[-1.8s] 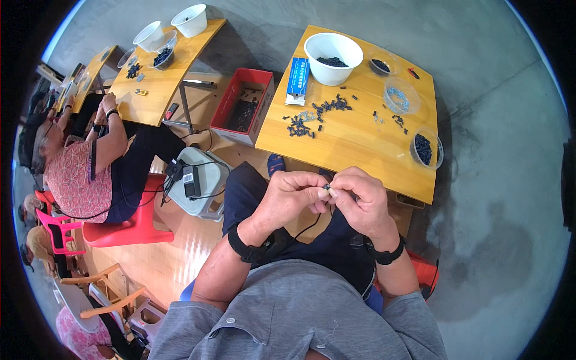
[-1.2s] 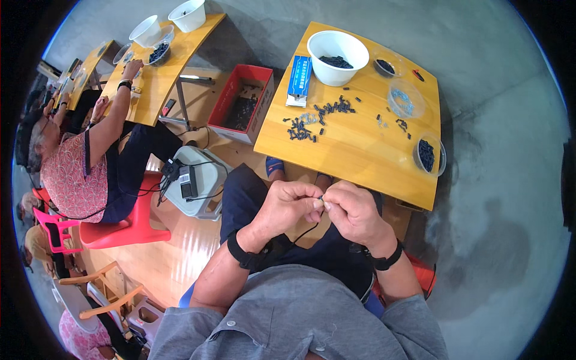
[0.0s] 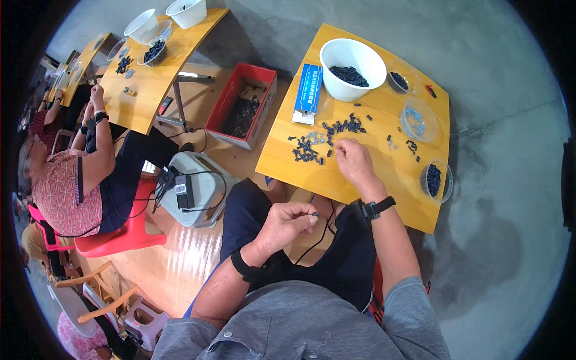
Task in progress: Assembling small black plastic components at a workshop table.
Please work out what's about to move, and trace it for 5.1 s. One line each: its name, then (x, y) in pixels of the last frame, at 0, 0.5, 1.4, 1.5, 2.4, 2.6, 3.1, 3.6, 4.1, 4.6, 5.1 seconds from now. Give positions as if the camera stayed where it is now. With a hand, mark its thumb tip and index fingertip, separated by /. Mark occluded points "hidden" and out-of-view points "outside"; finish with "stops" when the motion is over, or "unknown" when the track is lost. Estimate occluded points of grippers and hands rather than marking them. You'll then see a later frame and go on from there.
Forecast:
small black plastic housing: (315, 214) (313, 214) (313, 214) (313, 213) (335, 215) (338, 222) (338, 242) (338, 254) (338, 256) (337, 251) (338, 247)
tiny black plastic insert: hidden hidden hidden hidden (348, 206) (345, 222) (343, 242) hidden hidden hidden hidden
left hand: (314, 218)/(316, 220) (312, 218)/(314, 219) (312, 217)/(313, 217) (312, 217)/(313, 217) (332, 221)/(337, 217) (334, 227)/(339, 224) (335, 245)/(340, 242) (332, 255)/(337, 254) (332, 257)/(338, 254) (332, 253)/(338, 250) (332, 251)/(339, 246)
right hand: (340, 150)/(339, 148) (353, 146)/(352, 144) (344, 136)/(340, 132) (343, 137)/(340, 133) (357, 199)/(352, 205) (355, 215)/(349, 221) (355, 234)/(348, 239) (348, 249)/(344, 252) (349, 252)/(346, 257) (346, 250)/(349, 255) (349, 245)/(352, 249)

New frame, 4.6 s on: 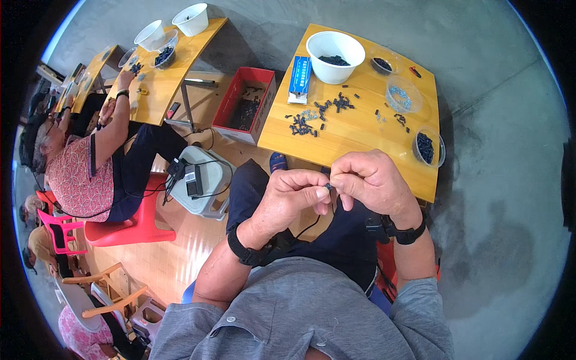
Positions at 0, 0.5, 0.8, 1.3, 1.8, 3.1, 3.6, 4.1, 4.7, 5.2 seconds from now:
small black plastic housing: (328, 185) (329, 182) (329, 181) (329, 179) (330, 174) (344, 190) (341, 191) (337, 202) (341, 205) (339, 199)
left hand: (325, 190)/(331, 190) (325, 187)/(332, 186) (325, 185)/(331, 185) (326, 183)/(333, 181) (328, 177)/(335, 177) (341, 197)/(346, 196) (338, 201)/(342, 197) (338, 209)/(345, 198) (340, 210)/(347, 204) (337, 202)/(344, 197)
right hand: (335, 178)/(339, 186) (337, 173)/(342, 181) (336, 173)/(339, 180) (335, 170)/(339, 177) (333, 173)/(336, 172) (360, 178)/(352, 185) (351, 168)/(334, 204) (341, 185)/(339, 219) (351, 187)/(344, 223) (347, 185)/(338, 217)

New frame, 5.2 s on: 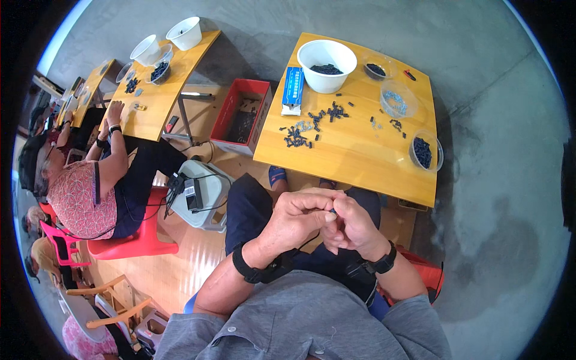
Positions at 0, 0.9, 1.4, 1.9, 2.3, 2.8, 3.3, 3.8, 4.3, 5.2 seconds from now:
small black plastic housing: hidden hidden hidden hidden hidden hidden (331, 122) (325, 153) (330, 171) (309, 188)
left hand: (332, 214)/(339, 209) (325, 200)/(328, 185) (301, 191)/(301, 189) (286, 197)/(288, 193) (286, 194)/(289, 189) (285, 193)/(289, 188) (286, 193)/(289, 187) (319, 159)/(323, 153) (326, 176)/(330, 168) (308, 191)/(312, 192)
right hand: (341, 197)/(333, 229) (406, 157)/(402, 174) (385, 135)/(386, 137) (349, 121)/(351, 116) (346, 126)/(347, 121) (332, 125)/(338, 126) (333, 125)/(337, 128) (327, 159)/(328, 162) (334, 177)/(336, 174) (381, 144)/(381, 144)

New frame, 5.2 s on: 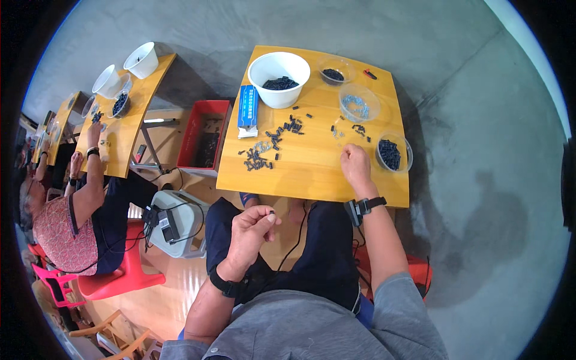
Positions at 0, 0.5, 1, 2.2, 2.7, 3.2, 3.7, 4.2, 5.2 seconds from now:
small black plastic housing: (273, 212) (273, 210) (280, 214) (283, 237) (285, 236) (281, 238) (277, 241) (277, 242) hidden
left hand: (272, 215)/(276, 216) (272, 214)/(277, 213) (279, 220)/(284, 216) (282, 241)/(287, 238) (283, 241)/(288, 239) (279, 243)/(285, 237) (277, 249)/(280, 242) (275, 247)/(277, 243) (275, 257)/(279, 256)
right hand: (346, 151)/(346, 151) (340, 147)/(343, 146) (333, 158)/(329, 159) (288, 233)/(285, 233) (295, 231)/(288, 231) (294, 231)/(286, 231) (290, 238)/(281, 240) (283, 239)/(279, 242) (279, 259)/(279, 257)

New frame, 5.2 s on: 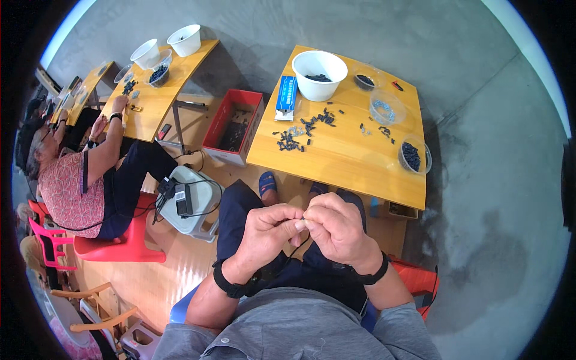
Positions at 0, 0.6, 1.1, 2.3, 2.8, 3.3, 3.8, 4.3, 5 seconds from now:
small black plastic housing: hidden (303, 200) (304, 201) (302, 200) (300, 185) (311, 188) (308, 195) stops
tiny black plastic insert: hidden hidden hidden hidden hidden (335, 161) (315, 186) (310, 191) hidden
left hand: (303, 222)/(307, 221) (302, 206)/(307, 204) (302, 204)/(306, 204) (300, 203)/(304, 203) (300, 189)/(303, 188) (310, 192)/(314, 188) (308, 199)/(313, 197) stops
right hand: (310, 220)/(311, 216) (305, 207)/(310, 200) (305, 208)/(310, 202) (336, 129)/(338, 127) (339, 133)/(339, 132) (339, 159)/(334, 157) (320, 189)/(317, 182) (314, 192)/(313, 186) (312, 196)/(313, 190)

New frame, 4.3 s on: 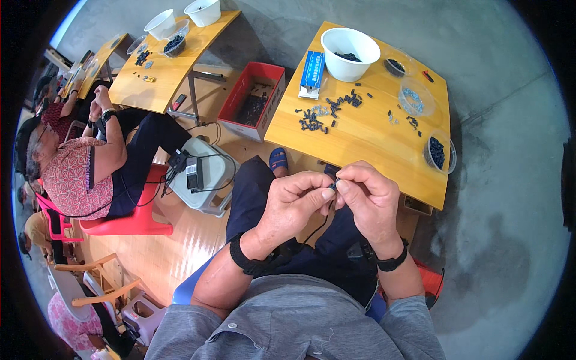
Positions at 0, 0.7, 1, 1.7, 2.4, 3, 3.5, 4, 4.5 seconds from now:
right hand: (340, 184)/(340, 177) (337, 188)/(340, 181) (343, 186)/(344, 178) (349, 166)/(333, 206) (338, 180)/(334, 183) (354, 162)/(334, 192) (350, 169)/(336, 178) (339, 175)/(333, 179) (352, 161)/(334, 187)

